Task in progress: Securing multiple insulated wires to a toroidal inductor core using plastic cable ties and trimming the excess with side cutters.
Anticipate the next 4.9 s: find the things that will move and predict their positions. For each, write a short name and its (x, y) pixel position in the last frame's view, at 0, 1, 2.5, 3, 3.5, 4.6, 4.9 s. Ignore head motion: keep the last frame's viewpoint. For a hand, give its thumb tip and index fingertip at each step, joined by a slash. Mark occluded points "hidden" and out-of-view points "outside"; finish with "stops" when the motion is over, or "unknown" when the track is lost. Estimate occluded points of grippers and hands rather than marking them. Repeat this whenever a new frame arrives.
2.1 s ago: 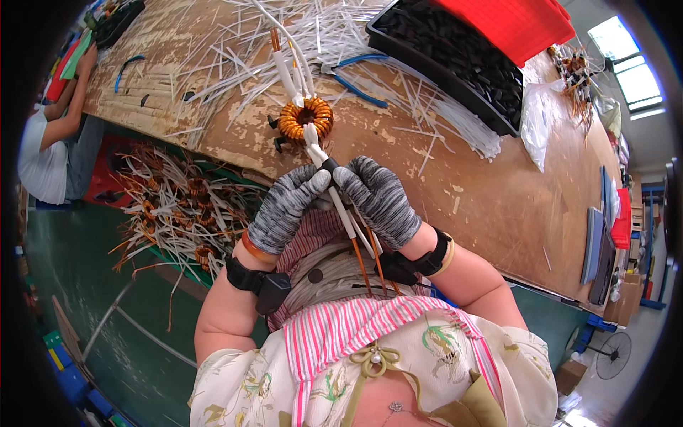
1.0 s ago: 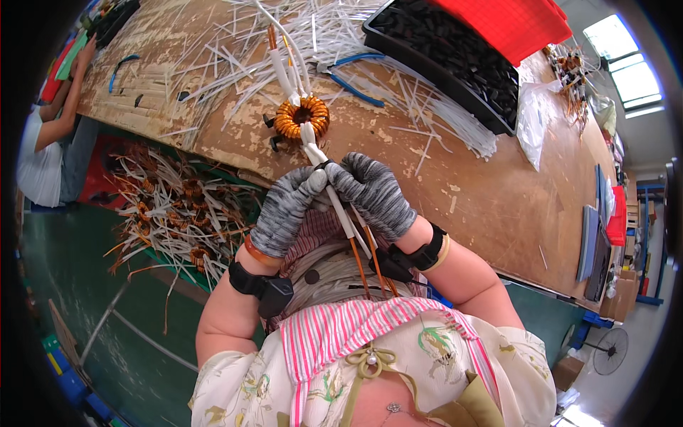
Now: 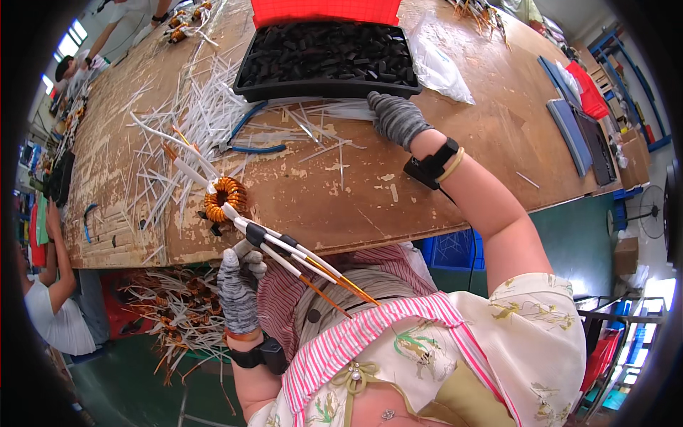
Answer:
bunch of white cable ties: (368, 109) (394, 115) (253, 160) (261, 182) (236, 184) (234, 200) (232, 200)
white cable tie: hidden hidden (229, 202) (247, 233) (240, 238) stops
left hand: (224, 253)/(248, 242) (211, 259)/(233, 248) (236, 239)/(230, 225) (255, 238)/(251, 235) (250, 239)/(246, 236) (248, 238)/(241, 232) (246, 239)/(239, 231)
right hand: (379, 117)/(376, 104) (382, 128)/(377, 116) (246, 173)/(257, 192) (253, 200)/(262, 210) (232, 209)/(228, 204) (248, 224)/(247, 215) (248, 223)/(249, 216)

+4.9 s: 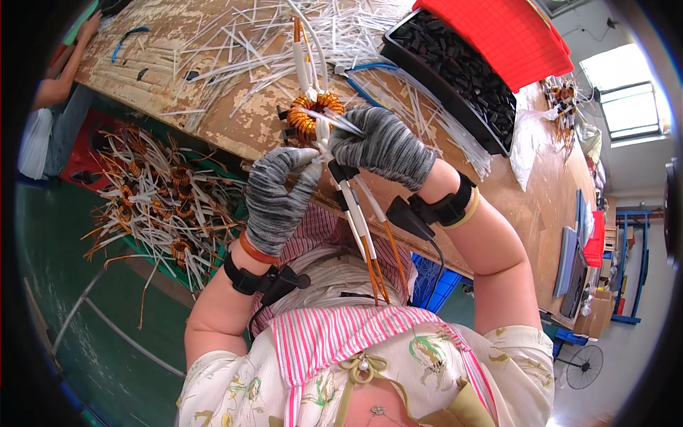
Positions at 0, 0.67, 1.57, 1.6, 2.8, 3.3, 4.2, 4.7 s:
bunch of white cable ties: (336, 122) (333, 135) (345, 167) (347, 165) (428, 156) (416, 131) (371, 146) (338, 170)
white cable tie: (323, 157) hidden hidden hidden (292, 160) stops
white cable tie: hidden hidden hidden hidden hidden (362, 162) (322, 186) (323, 187)
left hand: (317, 167)/(314, 154) (312, 168)/(307, 166) (297, 138)/(310, 140) (295, 143)/(308, 142) (351, 202)/(348, 184) (326, 185)/(332, 178) (317, 197)/(312, 184) (320, 194)/(314, 188)
right hand: (333, 154)/(334, 148) (328, 156)/(322, 151) (327, 186)/(327, 152) (333, 182)/(330, 154) (432, 132)/(382, 127) (387, 148)/(374, 151) (343, 171)/(335, 160) (342, 194)/(342, 172)

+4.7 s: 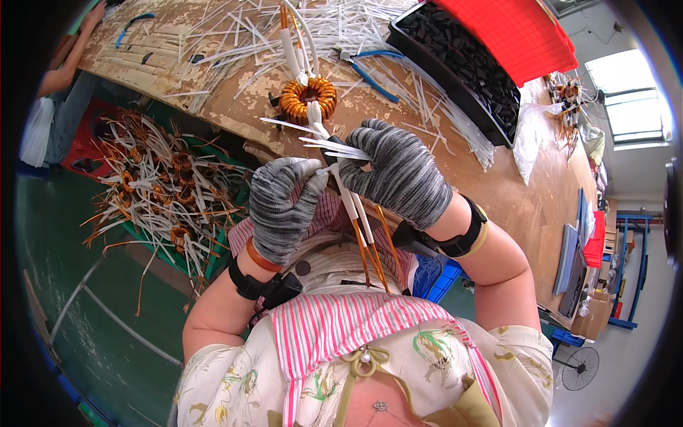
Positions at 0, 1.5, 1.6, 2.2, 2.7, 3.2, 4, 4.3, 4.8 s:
copper toroidal inductor with white sleeved leads: (308, 100) (310, 101) (309, 101) (305, 104) (313, 81) (307, 93) (316, 95) stops
bunch of white cable ties: (341, 151) (360, 173) (352, 180) (398, 171) (416, 173) (385, 192) (445, 151) (459, 137) (401, 133)
white cable tie: (326, 170) (326, 168) (326, 168) (316, 156) stops
white cable tie: hidden hidden hidden hidden hidden hidden hidden (410, 147) (357, 159)
left hand: (323, 176)/(317, 169) (303, 161)/(312, 162) (305, 157)/(314, 158) (296, 74)/(290, 66) (323, 99)/(303, 51) (309, 99)/(295, 74) (391, 204)/(381, 186) (348, 162)/(344, 157) (328, 177)/(326, 156)
right hand: (345, 174)/(346, 153) (347, 188)/(336, 192) (342, 193)/(334, 193) (382, 181)/(368, 178) (401, 181)/(390, 174) (369, 209)/(359, 192) (471, 123)/(431, 106) (451, 125)/(415, 119) (388, 131)/(373, 147)

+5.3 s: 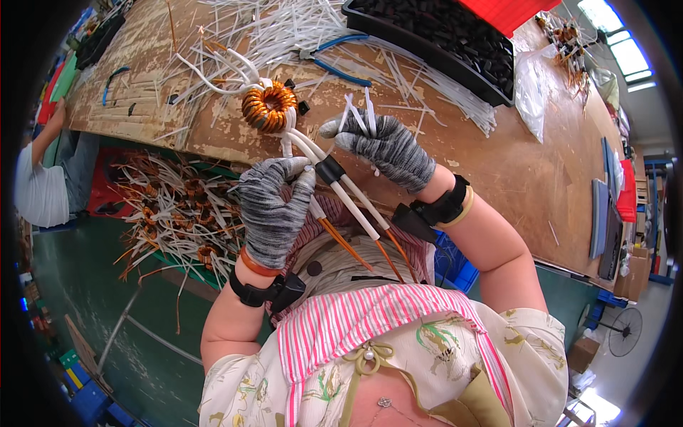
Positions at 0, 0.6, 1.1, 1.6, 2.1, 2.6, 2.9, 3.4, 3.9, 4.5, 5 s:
bunch of white cable ties: (361, 117) (339, 115) (335, 112) (336, 132) (359, 131) (383, 131) (361, 159) (407, 139) (416, 136) (382, 141) (385, 124)
white cable tie: (323, 157) (316, 160) (315, 159) (308, 168) (311, 154) (316, 137) stops
white cable tie: hidden hidden hidden hidden hidden hidden hidden hidden (351, 162) (334, 177) (339, 172)
left hand: (309, 175)/(304, 163) (306, 175)/(301, 164) (313, 166)/(307, 157) (289, 177)/(288, 178) (303, 152)/(314, 167) (280, 182)/(291, 187) (330, 184)/(331, 189) (356, 200)/(352, 188) (323, 190)/(323, 185) (328, 197)/(318, 190) (324, 193)/(317, 181)
right hand: (340, 141)/(327, 129) (332, 150)/(331, 143) (327, 147)/(319, 134) (325, 162)/(321, 151) (313, 195)/(307, 164) (367, 149)/(359, 155) (348, 173)/(340, 168) (413, 106)/(366, 100) (380, 146)/(359, 128) (361, 161)/(344, 156) (354, 151)/(342, 139)

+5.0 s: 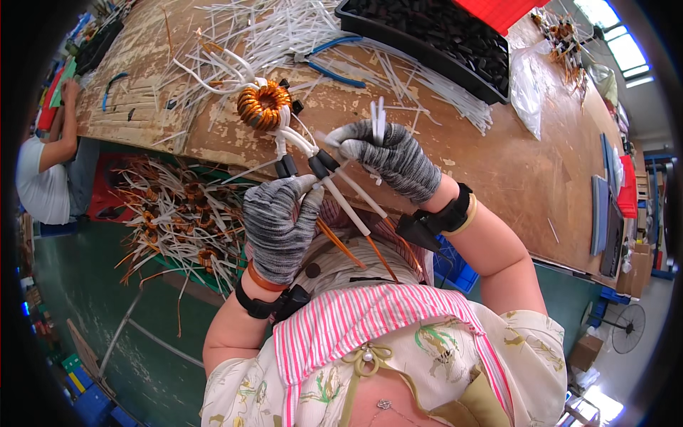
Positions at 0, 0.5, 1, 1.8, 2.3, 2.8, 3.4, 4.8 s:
copper toroidal inductor with white sleeved leads: (264, 105) (263, 105) (262, 105) (265, 110) (253, 122) (249, 112) (239, 46) (233, 46)
bunch of white cable ties: (378, 124) (351, 146) (358, 139) (342, 200) (360, 184) (413, 119) (391, 72) hidden
blue-handled side cutters: (326, 59) (326, 59) (326, 59) (326, 59) (326, 59) (326, 59) (326, 59) (321, 82)
white cable tie: (333, 173) (322, 180) (314, 183) (322, 191) (300, 204) (300, 204) hidden hidden
left hand: (319, 194)/(311, 182) (319, 189)/(311, 182) (319, 181)/(312, 177) (292, 191)/(304, 201) (222, 198)/(253, 213) (269, 145)/(286, 137) (231, 97)/(264, 94) (289, 138)/(300, 141)
right hand: (348, 152)/(335, 141) (342, 173)/(338, 165) (334, 174)/(320, 157) (329, 208)/(329, 206) (349, 206)/(336, 205) (400, 130)/(391, 119) (404, 88)/(409, 54) (346, 96)/(330, 52)

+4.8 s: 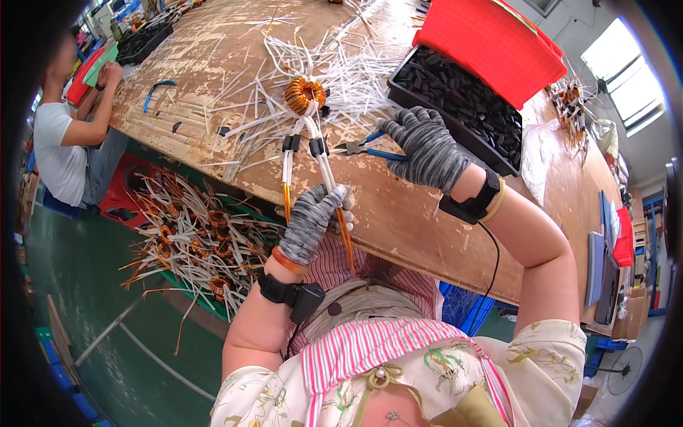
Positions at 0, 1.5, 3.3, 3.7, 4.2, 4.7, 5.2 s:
copper toroidal inductor with white sleeved leads: (305, 96) (305, 97) (317, 104) (313, 105) (315, 104) (312, 102) (332, 52)
blue-handled side cutters: (374, 147) (356, 130) (357, 131) (356, 108) (350, 106) (389, 150) hidden
left hand: (342, 192)/(348, 196) (337, 200)/(344, 204) (354, 190)/(352, 199) (356, 191)/(352, 200) (355, 205)/(339, 176) (340, 200)/(334, 184) (341, 196)/(341, 190)
right hand: (393, 163)/(384, 121) (363, 145)/(369, 137) (379, 130)/(360, 107) (374, 115)/(369, 89) (369, 112)/(377, 102) (335, 114)/(353, 109) (356, 89)/(344, 85)

